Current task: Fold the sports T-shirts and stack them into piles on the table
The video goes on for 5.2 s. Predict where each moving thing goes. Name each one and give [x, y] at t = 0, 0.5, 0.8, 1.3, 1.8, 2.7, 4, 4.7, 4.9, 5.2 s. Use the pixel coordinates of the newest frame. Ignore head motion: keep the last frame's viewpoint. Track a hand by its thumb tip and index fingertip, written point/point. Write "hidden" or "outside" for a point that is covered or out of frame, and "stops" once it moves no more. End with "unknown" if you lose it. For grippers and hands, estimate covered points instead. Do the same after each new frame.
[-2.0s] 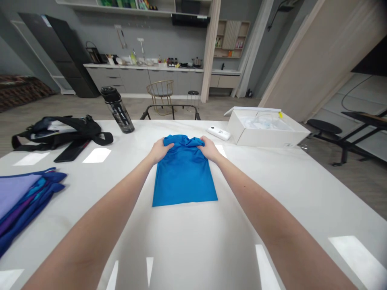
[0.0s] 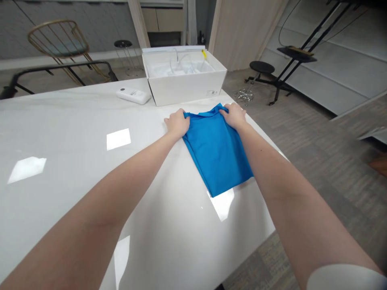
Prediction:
left hand: [188, 117]/[187, 114] [208, 128]/[206, 119] [218, 141]/[213, 124] [232, 193]/[223, 167] [225, 229]/[219, 198] outside/[41, 280] unknown
right hand: [220, 109]/[223, 110] [209, 116]/[205, 111] [216, 120]/[215, 112] [249, 165]/[248, 150] [250, 182]/[246, 167] [172, 215]/[178, 196] outside unknown

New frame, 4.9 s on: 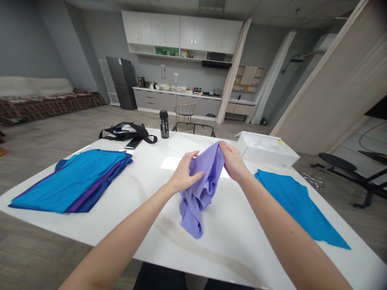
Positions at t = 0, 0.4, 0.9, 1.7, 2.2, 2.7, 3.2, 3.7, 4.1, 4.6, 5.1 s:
lavender printed T-shirt: [200, 185] [204, 175] [206, 195] [215, 202] [218, 204] [187, 198] [189, 202] [188, 204] [189, 199] [199, 202] [213, 220]
left hand: [202, 172]/[199, 152] [194, 163]/[198, 159] [218, 150]/[220, 153] [184, 172]/[185, 173] [185, 190]/[187, 188] [136, 182]/[134, 180] [183, 169]/[183, 170] [179, 192]/[179, 186] [182, 178]/[177, 176] [189, 175]/[183, 170] [169, 137]/[168, 138]
right hand: [219, 140]/[216, 152] [235, 124]/[228, 137] [212, 173]/[213, 156] unknown

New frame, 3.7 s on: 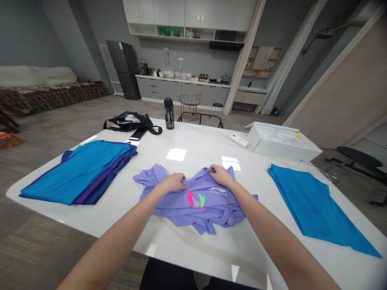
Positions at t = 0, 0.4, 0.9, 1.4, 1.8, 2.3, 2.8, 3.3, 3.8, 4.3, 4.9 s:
lavender printed T-shirt: [196, 200] [199, 194] [211, 194] [225, 205] [247, 276] hidden [194, 206] [194, 196] [193, 196] [198, 195] [203, 186]
left hand: [186, 187]/[186, 180] [191, 174]/[185, 171] [200, 173]/[192, 166] [179, 127]/[177, 128] unknown
right hand: [210, 173]/[210, 172] [224, 149]/[221, 150] [252, 131]/[246, 125] [320, 134]/[305, 133] outside/[386, 137] unknown

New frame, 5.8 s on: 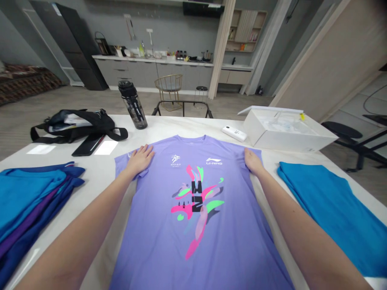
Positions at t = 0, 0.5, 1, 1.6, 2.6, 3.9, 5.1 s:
lavender printed T-shirt: [195, 204] [195, 204] [195, 204] [195, 204] [201, 220] [200, 219] [202, 233]
left hand: [153, 153]/[152, 147] [151, 151]/[153, 146] [181, 189]/[178, 175] outside/[183, 251] outside outside outside
right hand: [244, 148]/[242, 150] [238, 155]/[242, 148] [213, 184]/[216, 171] [230, 274]/[227, 238] outside outside outside

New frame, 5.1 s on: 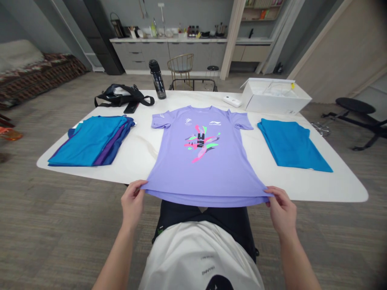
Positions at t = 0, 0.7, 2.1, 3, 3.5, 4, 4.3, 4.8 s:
left hand: [144, 187]/[147, 183] [159, 162]/[163, 157] [182, 112]/[179, 109] [191, 119]/[189, 114] [187, 127]/[184, 122] [193, 138]/[193, 132] [193, 145]/[190, 137] [194, 150]/[191, 141]
right hand: [269, 194]/[264, 193] [248, 165]/[248, 165] [219, 111]/[223, 110] [214, 116]/[218, 112] [225, 125]/[231, 121] [218, 135]/[222, 130] [220, 142]/[223, 134] [226, 159]/[228, 150]

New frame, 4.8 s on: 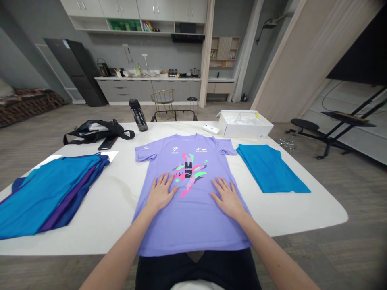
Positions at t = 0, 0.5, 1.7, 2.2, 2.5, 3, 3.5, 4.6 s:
left hand: [177, 187]/[174, 175] [180, 202]/[181, 187] [203, 153]/[207, 151] [212, 144]/[214, 143] [215, 133]/[218, 138] [207, 138]/[210, 137] [191, 137]/[193, 137] [181, 142]/[181, 139]
right hand: [212, 194]/[213, 181] [222, 222]/[220, 204] [227, 145]/[232, 144] [223, 141]/[225, 142] [213, 136]/[213, 136] [212, 139]/[208, 134] [205, 138]/[205, 139] [198, 137]/[198, 135]

